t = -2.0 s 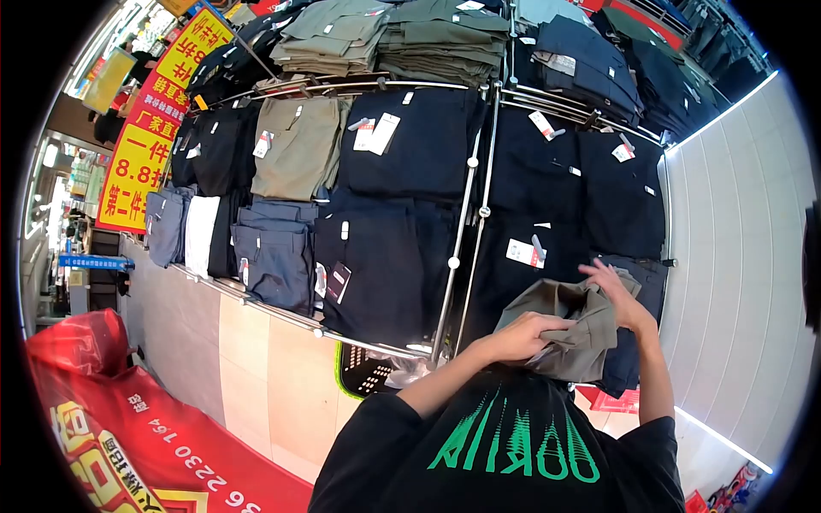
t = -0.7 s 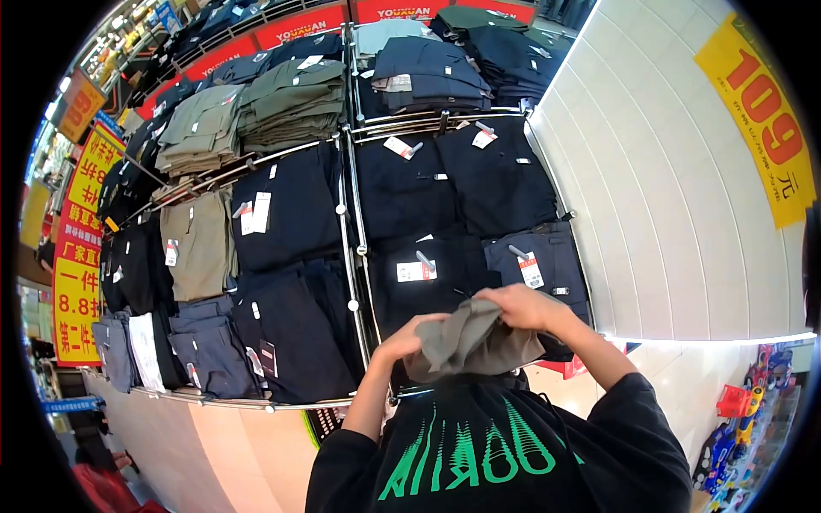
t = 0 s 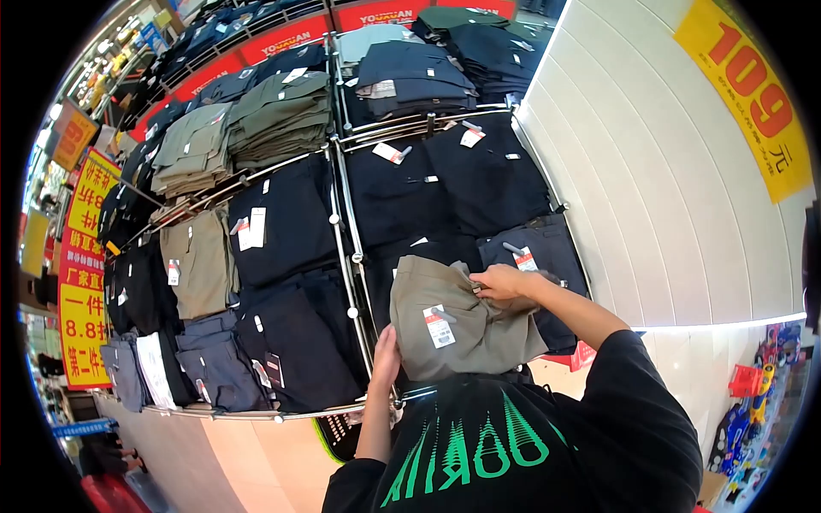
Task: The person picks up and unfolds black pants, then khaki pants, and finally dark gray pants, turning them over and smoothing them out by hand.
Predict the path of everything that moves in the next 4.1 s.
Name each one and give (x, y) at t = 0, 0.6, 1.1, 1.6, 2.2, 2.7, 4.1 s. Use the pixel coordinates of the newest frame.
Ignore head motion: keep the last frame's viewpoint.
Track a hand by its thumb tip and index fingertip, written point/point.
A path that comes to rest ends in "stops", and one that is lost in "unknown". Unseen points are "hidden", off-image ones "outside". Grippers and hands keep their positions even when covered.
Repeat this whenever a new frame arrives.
khaki pants: (462, 321) (412, 177) (402, 190) stops
dark gray pants: (541, 263) (541, 263) (541, 263) (541, 263) (567, 290) (566, 279) (602, 302)
left hand: (392, 328)/(399, 320) (388, 328)/(401, 318) (400, 327)/(407, 318) (426, 329)/(422, 317) (512, 343)/(499, 327) (519, 296)/(514, 296) (529, 297)/(538, 297)
right hand: (476, 298)/(476, 281) (419, 123)/(419, 117) (506, 241)/(504, 234) (566, 287)/(573, 275) (546, 280)/(554, 271) (544, 332)/(544, 301) (629, 299)/(612, 288)

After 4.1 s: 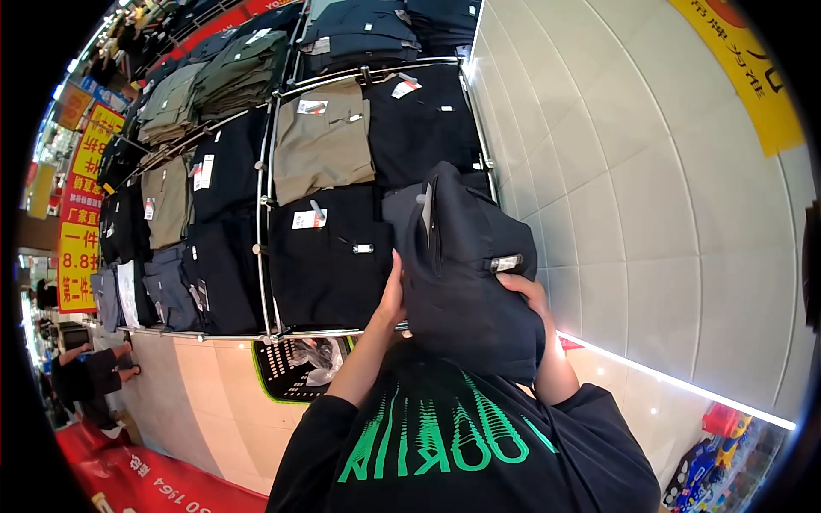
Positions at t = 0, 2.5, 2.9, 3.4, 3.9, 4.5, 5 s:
dark gray pants: (468, 276) (421, 247) (421, 247) (421, 247) (420, 245) (420, 248) (420, 240)
left hand: (395, 255)/(422, 260) outside (376, 257)/(372, 258) (368, 253)/(373, 251) (363, 258)/(355, 251) (377, 222)/(353, 203) (366, 238)/(361, 226)
right hand: (499, 280)/(488, 262) (399, 234)/(401, 231) (394, 247)/(398, 234) (413, 217)/(414, 210) (420, 202)/(425, 188) (413, 223)/(416, 217) (398, 237)/(397, 225)

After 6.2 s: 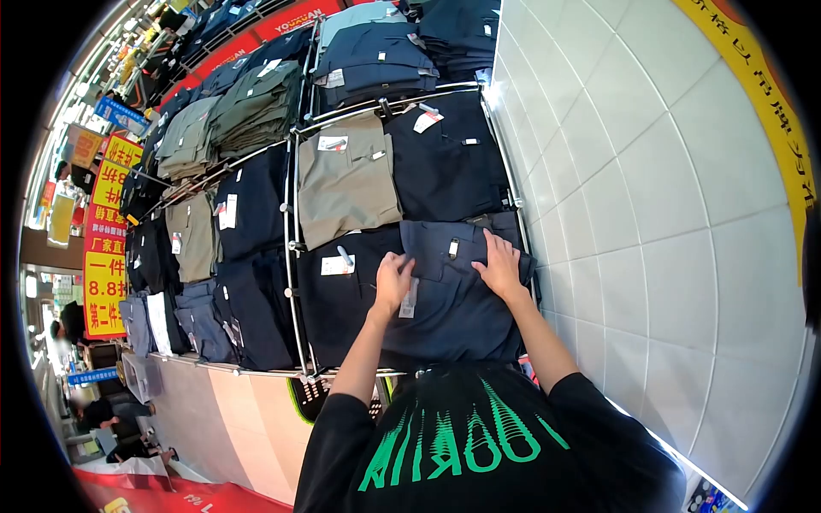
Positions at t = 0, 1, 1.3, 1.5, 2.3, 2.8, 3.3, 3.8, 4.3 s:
dark gray pants: (455, 292) (411, 308) (385, 295) (387, 295) (381, 308) (375, 311) (367, 316) (366, 311) (373, 331)
left hand: (412, 267)/(407, 261) (351, 314)/(351, 309) (340, 308)/(341, 303) (353, 319)/(355, 312) (358, 346)/(342, 333) (352, 353)/(340, 349) (348, 350)/(338, 342) (322, 285)/(325, 281) (329, 325)/(332, 318)
right hand: (476, 264)/(489, 228) (436, 265)/(436, 245) (440, 262)/(448, 242) (440, 266)/(451, 250) (446, 308)/(457, 296) (379, 289)/(377, 276) (377, 292)/(370, 280) (390, 269)/(391, 252) (392, 296)/(376, 283)

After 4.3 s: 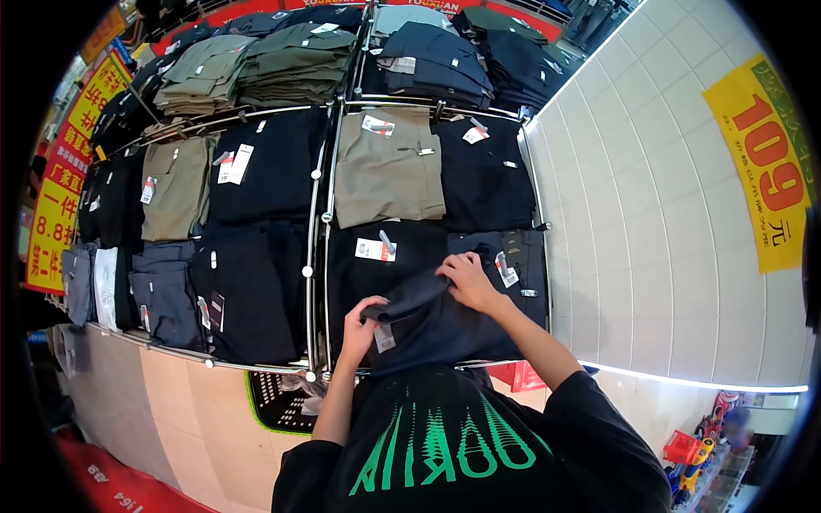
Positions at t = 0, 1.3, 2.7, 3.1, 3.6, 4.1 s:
dark gray pants: (434, 321) (426, 329) (426, 299) stops
left hand: (378, 312)/(384, 303) (395, 307)/(391, 303) (390, 272)/(381, 273) (396, 280)/(390, 278) (384, 273)/(379, 272) (383, 274)/(369, 280)
right hand: (451, 287)/(439, 272) (454, 308)/(454, 290) (459, 281)/(459, 263) (436, 271)/(437, 253) (444, 272)/(450, 271) (437, 269)/(445, 274)

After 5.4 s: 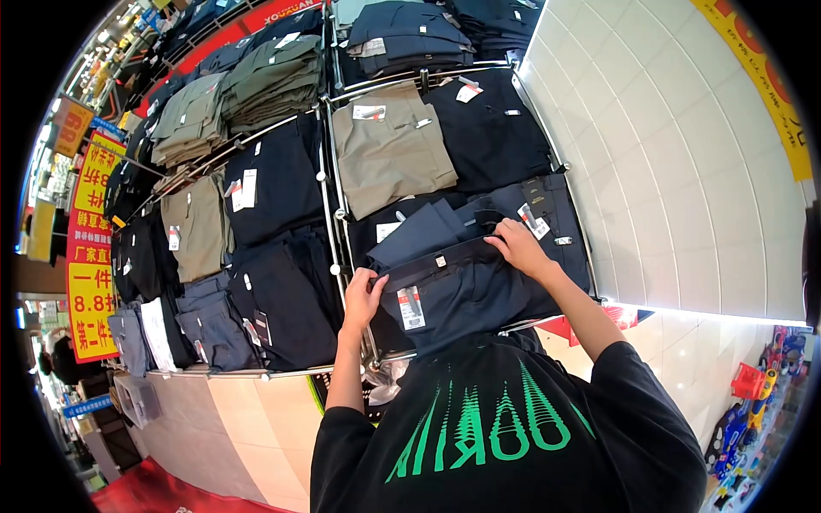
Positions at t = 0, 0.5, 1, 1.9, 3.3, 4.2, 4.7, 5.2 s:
left hand: (386, 279)/(375, 278) (396, 288)/(386, 282) (397, 276)/(386, 254) (408, 266)/(398, 252) (404, 262)/(397, 259) (402, 249)/(396, 249) (404, 250)/(401, 249) (413, 239)/(410, 243)
right hand: (490, 240)/(500, 237) (494, 253)/(497, 237) (483, 248)/(477, 223) (504, 232)/(494, 208) (506, 229)/(493, 211) (486, 207)/(497, 207) (445, 230)/(448, 219) (444, 223)/(454, 222)

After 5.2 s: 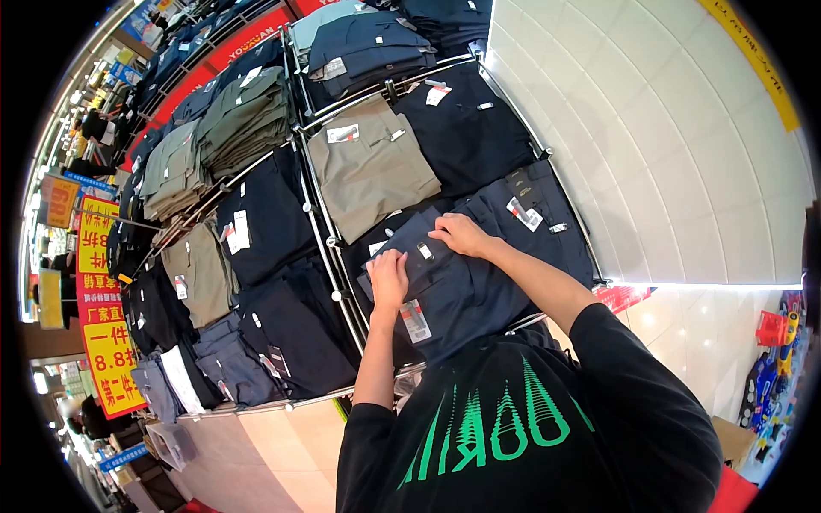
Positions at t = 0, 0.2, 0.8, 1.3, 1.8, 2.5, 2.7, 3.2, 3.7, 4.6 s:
dark gray pants: (444, 282) (444, 282) (443, 283) (445, 282) (464, 282) (458, 278) (478, 276) (481, 285) (445, 283) (439, 283)
left hand: (403, 256)/(401, 260) (405, 257)/(403, 261) (400, 260)/(393, 265) (375, 267)/(364, 273) (412, 292)/(402, 302) (408, 290)/(398, 283) (432, 319)/(428, 304) (436, 322)/(436, 303) (382, 279)/(392, 277) (406, 317)/(413, 309)
right hand: (432, 234)/(442, 231) (434, 234)/(439, 232) (439, 236)/(446, 233) (443, 230)/(446, 215) (462, 221)/(479, 229) (477, 210)/(489, 195) (477, 223)/(486, 213) (508, 231)/(501, 225) (472, 232)/(488, 231) (421, 325)/(409, 299)

